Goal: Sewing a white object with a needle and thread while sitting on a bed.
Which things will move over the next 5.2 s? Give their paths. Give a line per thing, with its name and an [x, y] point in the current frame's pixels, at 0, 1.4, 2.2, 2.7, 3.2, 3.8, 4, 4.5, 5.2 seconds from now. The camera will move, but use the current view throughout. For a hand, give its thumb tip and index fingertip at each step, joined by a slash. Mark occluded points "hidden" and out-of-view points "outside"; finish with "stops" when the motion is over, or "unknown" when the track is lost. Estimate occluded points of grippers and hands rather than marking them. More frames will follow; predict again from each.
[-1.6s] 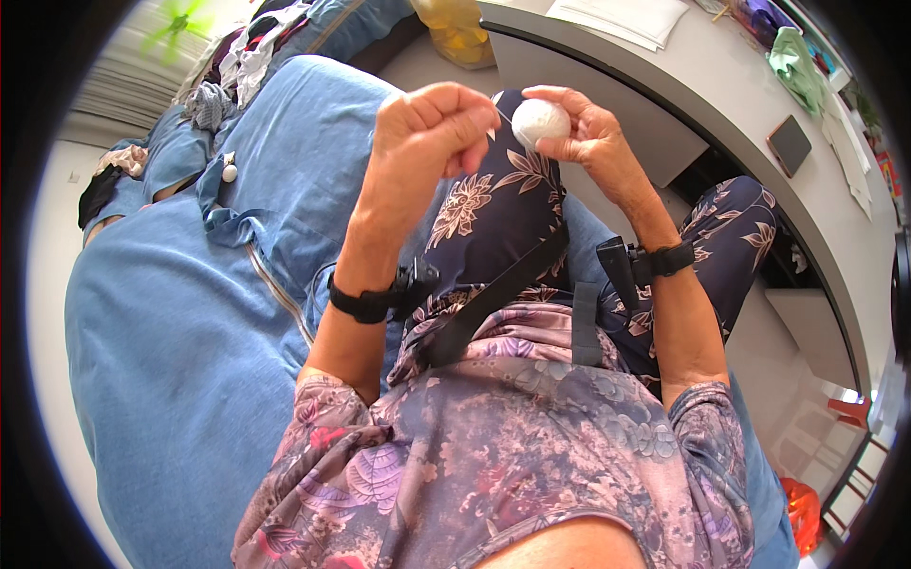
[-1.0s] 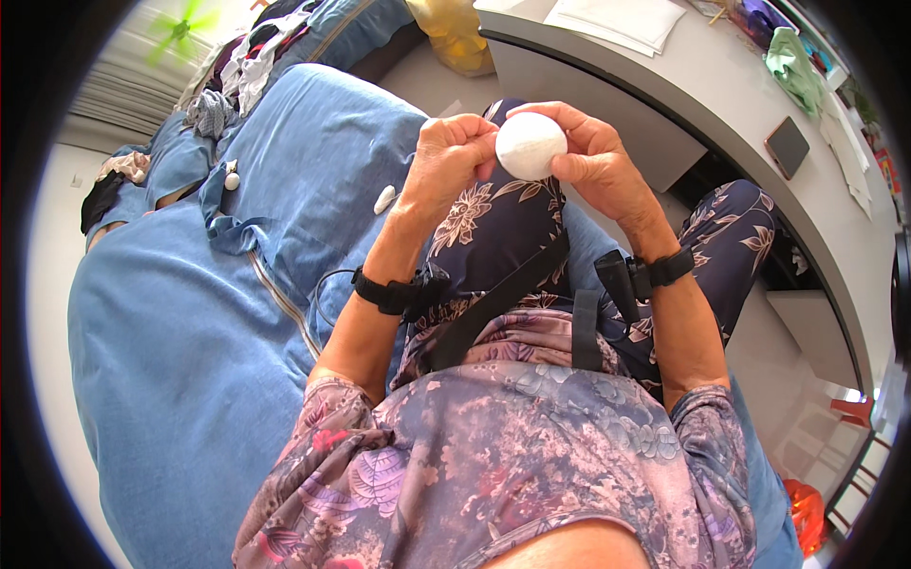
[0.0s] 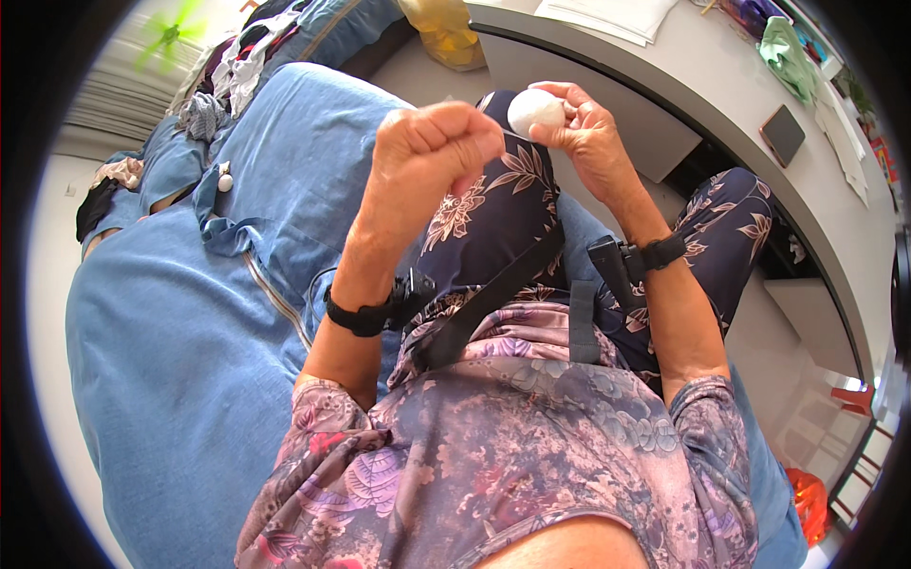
white ball of thread: [535, 114] [517, 136] [529, 141] [563, 98] [526, 124] [503, 158] [505, 156] [523, 121] [499, 168]
left hand: [498, 145]/[500, 154] [492, 144]/[498, 156] [477, 125]/[483, 141] [474, 156]/[481, 173] [516, 190]/[513, 201] [485, 115]/[489, 124] [484, 127]/[490, 135] [503, 177]/[505, 188] [483, 121]/[486, 127]
right hand: [537, 123]/[536, 90] [510, 159]/[505, 107] [564, 141]/[516, 105] [605, 95]/[548, 75] [536, 117]/[521, 98] [510, 175]/[492, 124] [520, 173]/[496, 122] [542, 115]/[519, 103] [501, 189]/[490, 129]

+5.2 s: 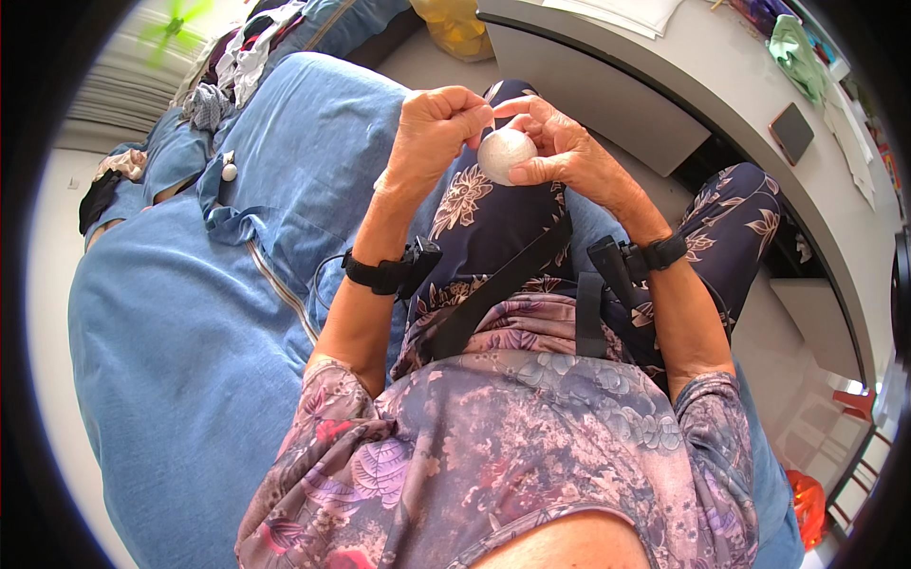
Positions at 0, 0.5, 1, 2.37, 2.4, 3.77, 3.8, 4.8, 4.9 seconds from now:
white ball of thread: [507, 156] [508, 164] [540, 105] [506, 154] [507, 154] [539, 119] [537, 120] [530, 142] [544, 118]
left hand: [491, 109]/[494, 115] [493, 118]/[496, 130] [486, 136]/[490, 150] [484, 102]/[488, 109] [487, 105]/[490, 112] [477, 130]/[483, 145] [472, 122]/[480, 137] [447, 99]/[451, 107] [457, 112]/[460, 121]
right hand: [509, 177]/[497, 117] [522, 186]/[496, 116] [569, 102]/[530, 83] [511, 179]/[492, 114] [513, 180]/[493, 112] [524, 134]/[535, 96] [522, 137]/[532, 97] [548, 183]/[509, 107] [564, 150]/[529, 85]

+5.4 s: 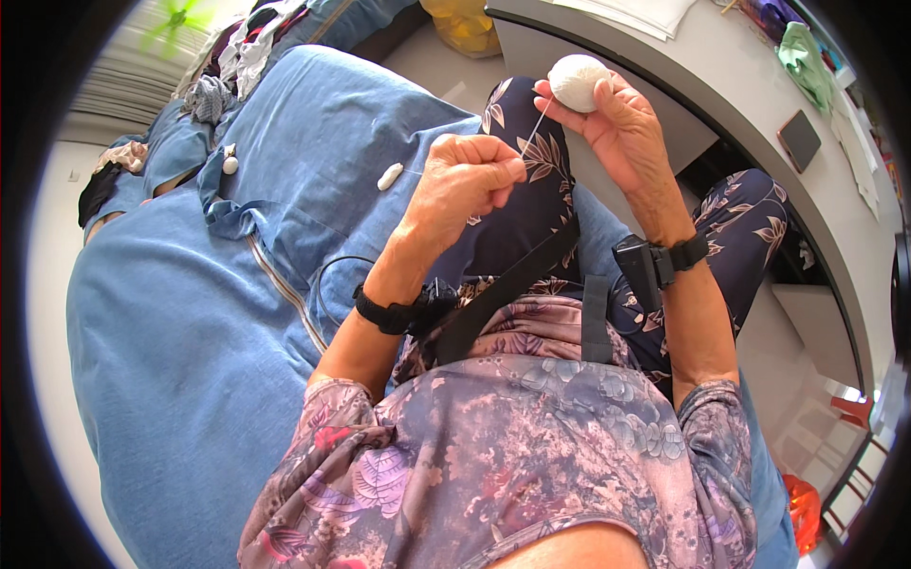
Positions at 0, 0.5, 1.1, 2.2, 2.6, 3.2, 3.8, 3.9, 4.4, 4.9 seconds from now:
white ball of thread: [578, 83] [552, 120] [524, 161] [593, 80] [556, 104] [562, 99] [566, 99] [566, 100] [537, 119] [533, 135]
left hand: [521, 162]/[523, 176] [490, 129]/[502, 144] [495, 113]/[499, 121] [517, 176]/[522, 193] [496, 139]/[502, 156] [521, 204]/[518, 219] [548, 225]/[540, 229] [551, 225]/[541, 229] [517, 89]/[515, 103] [508, 97]/[512, 111]
right hand: [605, 82]/[573, 65] [542, 142]/[542, 94] [537, 204]/[504, 119] [612, 81]/[591, 63] [553, 112]/[553, 82] [562, 101]/[560, 77] [566, 97]/[563, 80] [567, 97]/[564, 81] [535, 136]/[528, 91] [544, 155]/[523, 89]

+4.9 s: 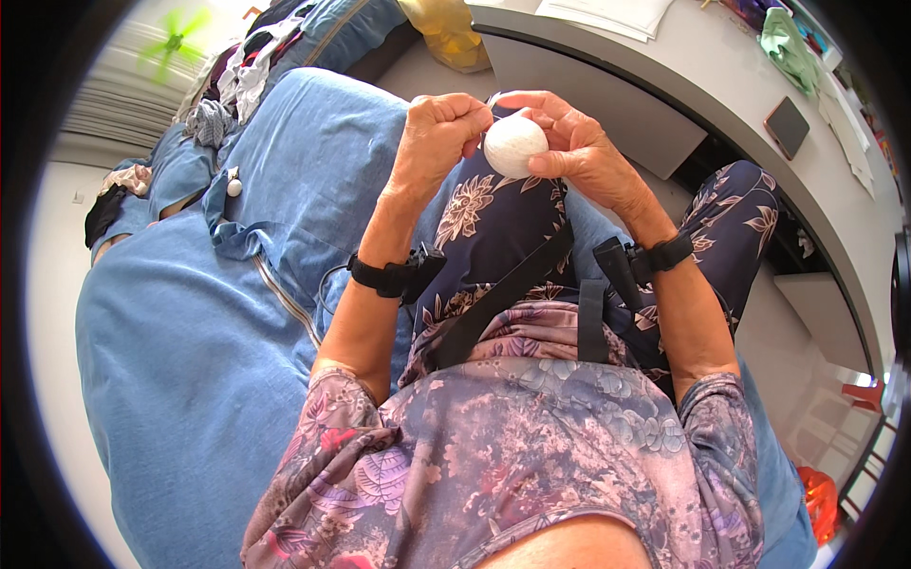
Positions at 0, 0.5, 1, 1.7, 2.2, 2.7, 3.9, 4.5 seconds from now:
white ball of thread: [515, 147] [545, 105] [567, 91] [507, 157] [541, 104] [577, 82] [547, 116] [564, 91]
left hand: [492, 111]/[496, 125] [488, 137]/[495, 153] [505, 178]/[509, 195] [472, 92]/[479, 106] [489, 135]/[500, 149] [508, 180]/[514, 197] [494, 137]/[501, 153] [522, 179]/[520, 196]
right hand: [525, 166]/[504, 103] [579, 109]/[529, 81] [593, 85]/[564, 79] [514, 188]/[490, 116] [568, 109]/[530, 83] [612, 79]/[565, 70] [577, 120]/[530, 86] [594, 84]/[559, 72]

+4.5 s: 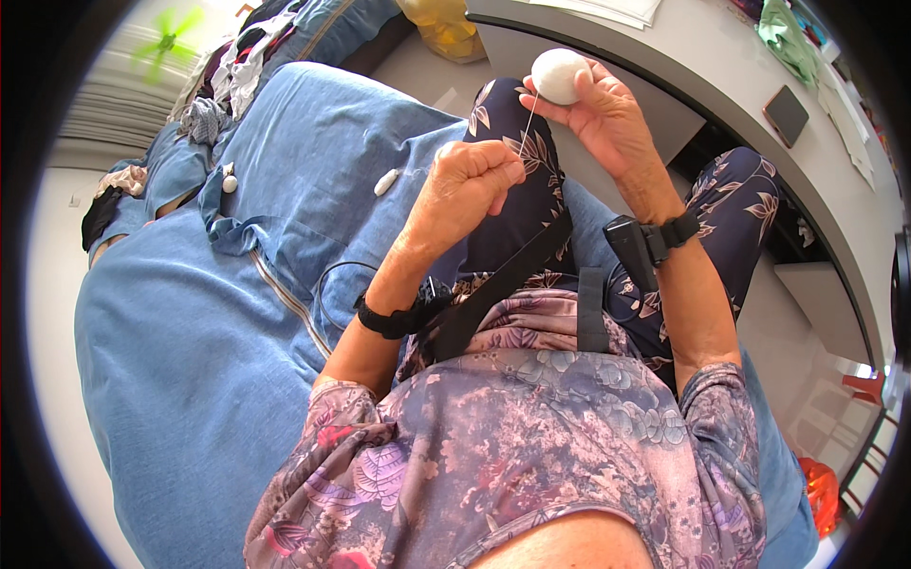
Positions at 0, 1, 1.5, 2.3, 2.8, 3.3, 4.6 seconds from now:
white ball of thread: [561, 77] [522, 126] [546, 86] [517, 146] [527, 129] [564, 87] [522, 145]
left hand: [519, 165]/[517, 183] [492, 121]/[495, 132] [510, 151]/[511, 160] [480, 94]/[486, 106] [487, 112]/[493, 126] [482, 135]/[488, 151] [491, 110]/[494, 118]
right hand: [591, 69]/[556, 58] [542, 143]/[505, 94] [577, 78]/[537, 68] [515, 174]/[495, 124] [554, 140]/[510, 100] [608, 82]/[542, 61] [529, 165]/[505, 119]

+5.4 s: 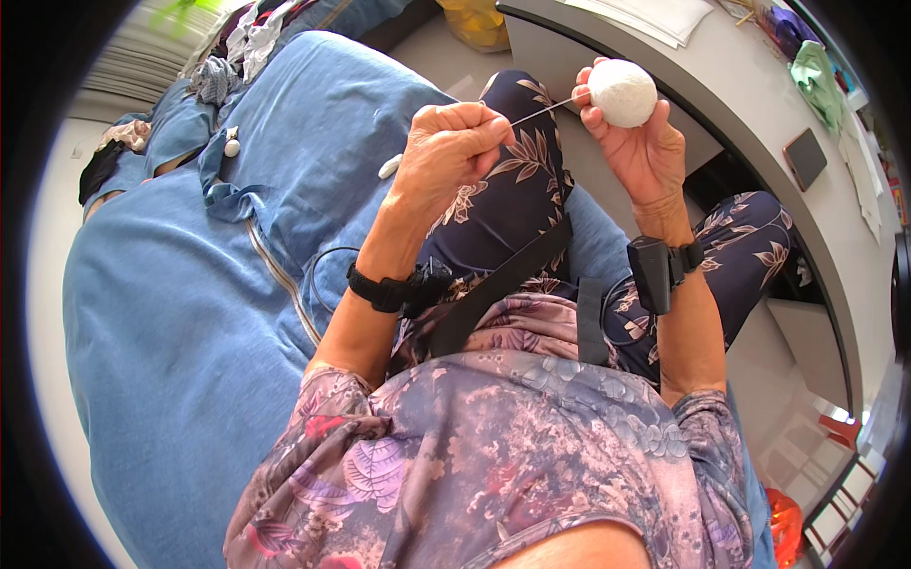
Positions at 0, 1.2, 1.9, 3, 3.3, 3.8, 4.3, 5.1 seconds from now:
white ball of thread: [622, 94] [543, 137] [583, 108] [524, 159] [554, 145] [593, 97] [556, 122] [520, 152]
left hand: [505, 120]/[512, 140] [472, 34]/[480, 47] [524, 116]/[526, 132] [494, 96]/[493, 110] [508, 122]/[511, 133] [509, 150]/[515, 158] [498, 123]/[506, 134] [501, 115]/[504, 129]
right hand: [669, 104]/[597, 64] [546, 174]/[531, 106] [609, 143]/[572, 74] [539, 196]/[515, 109] [585, 177]/[533, 107] [623, 110]/[582, 72] [559, 128]/[550, 102] [532, 202]/[511, 108]

